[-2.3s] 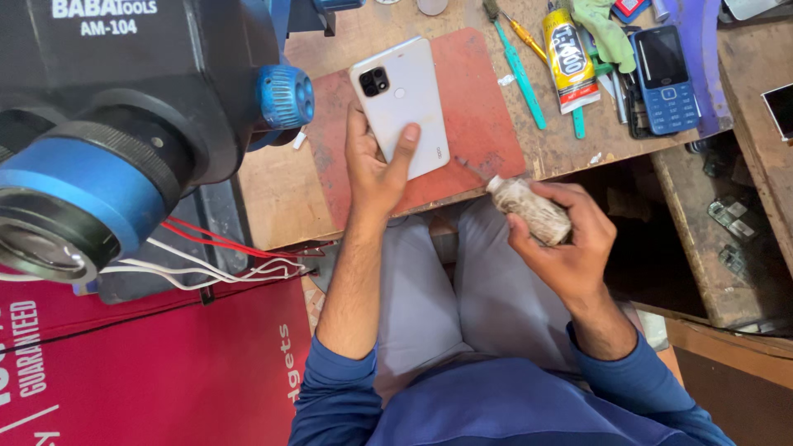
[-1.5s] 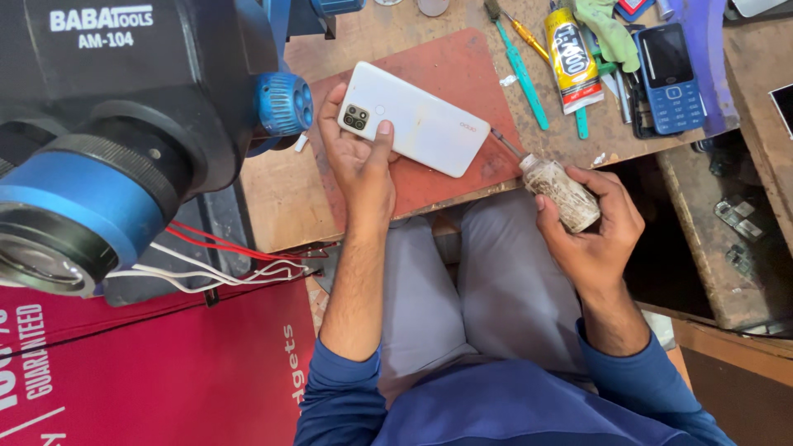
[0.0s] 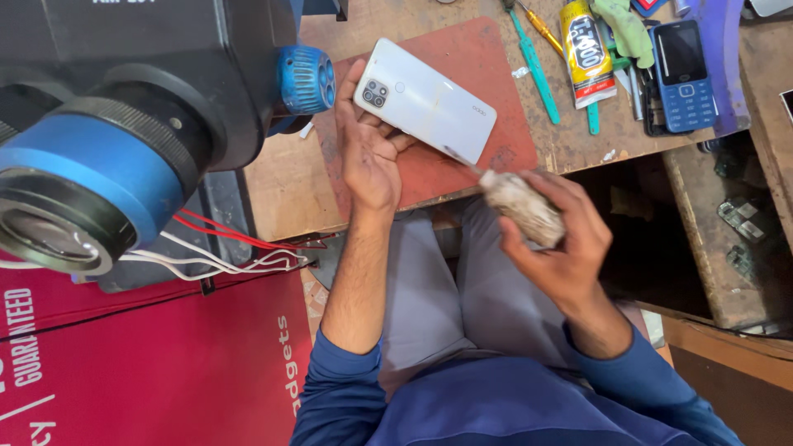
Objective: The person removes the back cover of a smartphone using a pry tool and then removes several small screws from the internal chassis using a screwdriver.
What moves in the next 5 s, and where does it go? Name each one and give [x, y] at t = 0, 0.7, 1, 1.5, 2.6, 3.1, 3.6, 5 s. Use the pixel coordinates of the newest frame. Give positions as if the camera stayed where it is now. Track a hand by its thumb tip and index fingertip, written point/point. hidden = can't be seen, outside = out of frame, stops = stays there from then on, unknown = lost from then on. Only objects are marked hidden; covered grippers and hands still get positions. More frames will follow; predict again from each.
white smartphone: [425, 103] [427, 98] [427, 99] [424, 104] [419, 106] [404, 122] [409, 128] [411, 136]
stained squeeze bottle with needle tip: [523, 208] [444, 170] [461, 180] [502, 204] [546, 203] hidden hidden hidden
yellow T-7000 glue tube: [586, 52] [586, 52] [586, 52] [586, 52] [586, 52] [586, 52] [581, 48] [557, 34]
light green cloth: [624, 27] [624, 27] [624, 27] [624, 27] [624, 27] [611, 19] [601, 13] [602, 19]
left hand: [340, 113]/[356, 66] [330, 123]/[360, 69] [333, 121]/[360, 69] [336, 117]/[354, 68] [388, 108]/[348, 72] [382, 107]/[338, 77] [388, 109]/[350, 78] [392, 110]/[360, 77]
right hand: [502, 216]/[534, 176] [430, 183]/[454, 140] [444, 190]/[469, 150] [482, 210]/[512, 176] [528, 206]/[559, 177] unknown

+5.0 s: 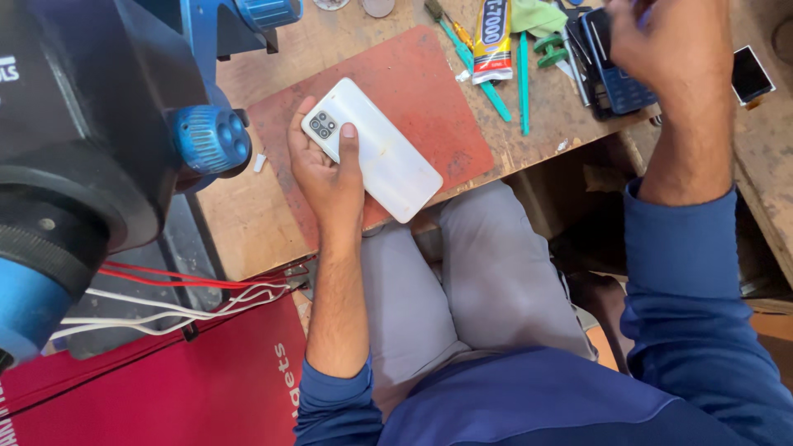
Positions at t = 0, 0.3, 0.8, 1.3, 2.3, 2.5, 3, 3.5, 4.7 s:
white smartphone: [373, 150] [373, 150] [369, 148] [369, 146] [392, 146] [392, 144] [394, 140] [393, 136] [390, 143]
black tweezers: hidden hidden hidden [438, 86] [554, 124] [551, 123] [543, 137] [510, 181] [521, 56]
left hand: [349, 128]/[312, 100] [350, 127]/[313, 100] [346, 128]/[304, 96] [375, 127]/[335, 106] [437, 127]/[375, 108] [437, 126]/[376, 108] [435, 121]/[375, 104] stops
right hand: [605, 21]/[609, 11] [586, 42]/[596, 41] [598, 21]/[609, 37] [453, 105]/[459, 94] [495, 130]/[538, 110] [494, 124]/[539, 108] [485, 118]/[530, 120] [449, 142]/[504, 154] [482, 74]/[526, 45]

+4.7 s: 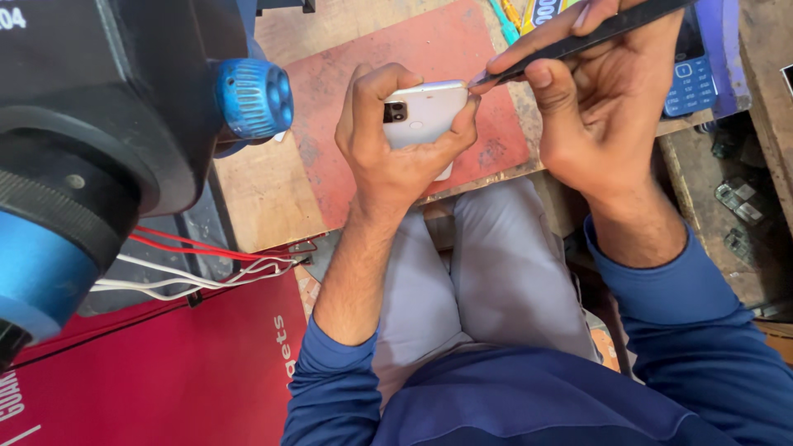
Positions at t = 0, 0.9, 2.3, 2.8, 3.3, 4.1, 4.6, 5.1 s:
white smartphone: [421, 124] [402, 169] stops
black tweezers: [582, 41] [556, 126] [546, 153] [538, 140] [549, 102] [560, 150] [564, 102] [539, 93]
left hand: [470, 100]/[410, 79] [458, 163]/[427, 111] [457, 155]/[423, 114] [459, 156]/[425, 106] [460, 164]/[430, 116] [461, 165]/[429, 113] [463, 168]/[428, 112] [468, 179]/[426, 118]
right hand: [535, 57]/[590, 29] [503, 142]/[513, 132] [514, 139]/[498, 143] [508, 140]/[492, 139] [497, 129]/[508, 129] [500, 150]/[503, 145] [498, 137]/[505, 132] [493, 133]/[498, 125]

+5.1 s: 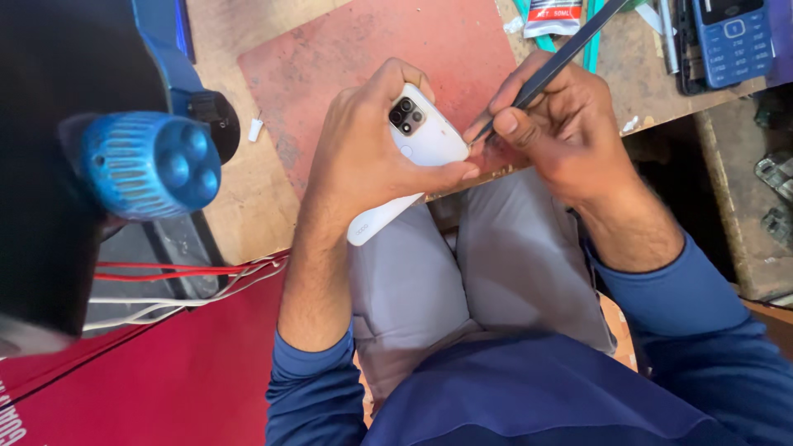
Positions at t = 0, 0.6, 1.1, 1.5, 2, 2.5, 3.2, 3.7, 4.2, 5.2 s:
white smartphone: [396, 161] [383, 103] [401, 107] [404, 111] [419, 107] [417, 108] [422, 113] [424, 115] [419, 115] [415, 115]
black tweezers: [553, 64] [600, 21] [544, 8] [607, 77] [522, 2] outside [521, 12] [481, 5] outside [491, 7]
left hand: [471, 169]/[420, 101] [454, 95]/[392, 92] [441, 92]/[422, 64] [442, 90]/[390, 74] [465, 81]/[410, 54] [457, 86]/[436, 64] [461, 85]/[432, 69] [466, 90]/[429, 70] [458, 97]/[439, 73] [455, 89]/[431, 78]
right hand: [498, 115]/[504, 104] [473, 70]/[491, 55] [470, 46]/[484, 27] [467, 79]/[482, 83] [481, 52]/[474, 37] [479, 52]/[475, 40] [509, 72]/[489, 59] [490, 80]/[523, 31] [484, 65]/[488, 17] [465, 65]/[461, 29]

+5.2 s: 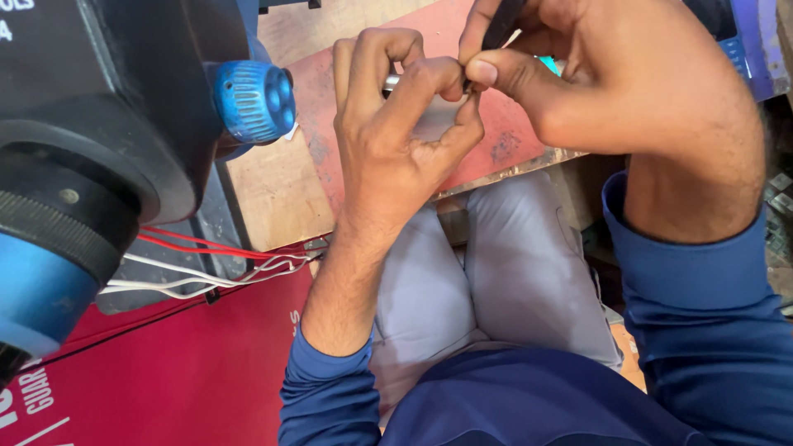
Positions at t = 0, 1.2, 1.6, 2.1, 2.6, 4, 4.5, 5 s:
white smartphone: [434, 116] [417, 114] [414, 112] [418, 108] [419, 108] [396, 97] [391, 92] [386, 91]
black tweezers: [501, 25] [525, 31] [558, 44] [563, 44] [538, 43] [493, 1] outside outside
left hand: [469, 96]/[449, 83] [453, 106]/[436, 82] [448, 112]/[438, 82] [437, 108]/[440, 79] [439, 107]/[444, 77] [436, 59]/[411, 48] [422, 50]/[397, 49] [413, 42]/[384, 35]
right hand: [479, 71]/[476, 43] [478, 63]/[486, 54] [486, 73]/[500, 58] [489, 70]/[504, 56] [490, 67]/[497, 58] [530, 30]/[486, 2] unknown

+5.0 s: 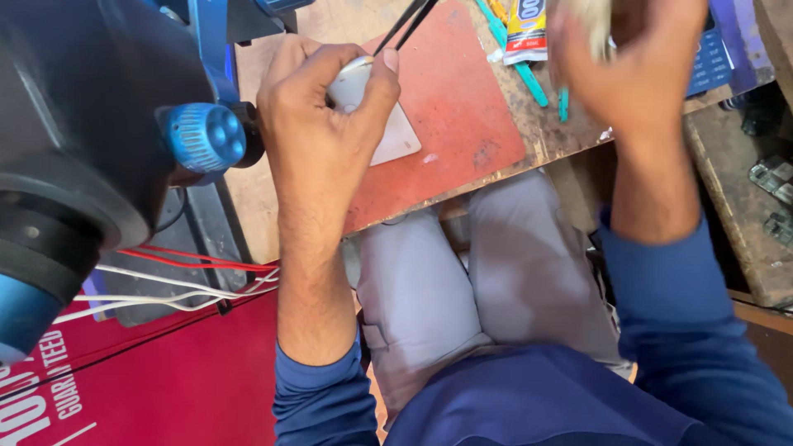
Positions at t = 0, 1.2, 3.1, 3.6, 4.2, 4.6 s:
white smartphone: [365, 108] [375, 103] [376, 119] [386, 132] stops
black tweezers: [413, 15] hidden [457, 37] [517, 49] [508, 52] [511, 49]
left hand: [386, 61]/[360, 56] [381, 40]/[363, 48] [409, 86]/[384, 71] [382, 98]/[379, 62] [396, 125]/[377, 101] [397, 117]/[377, 95]

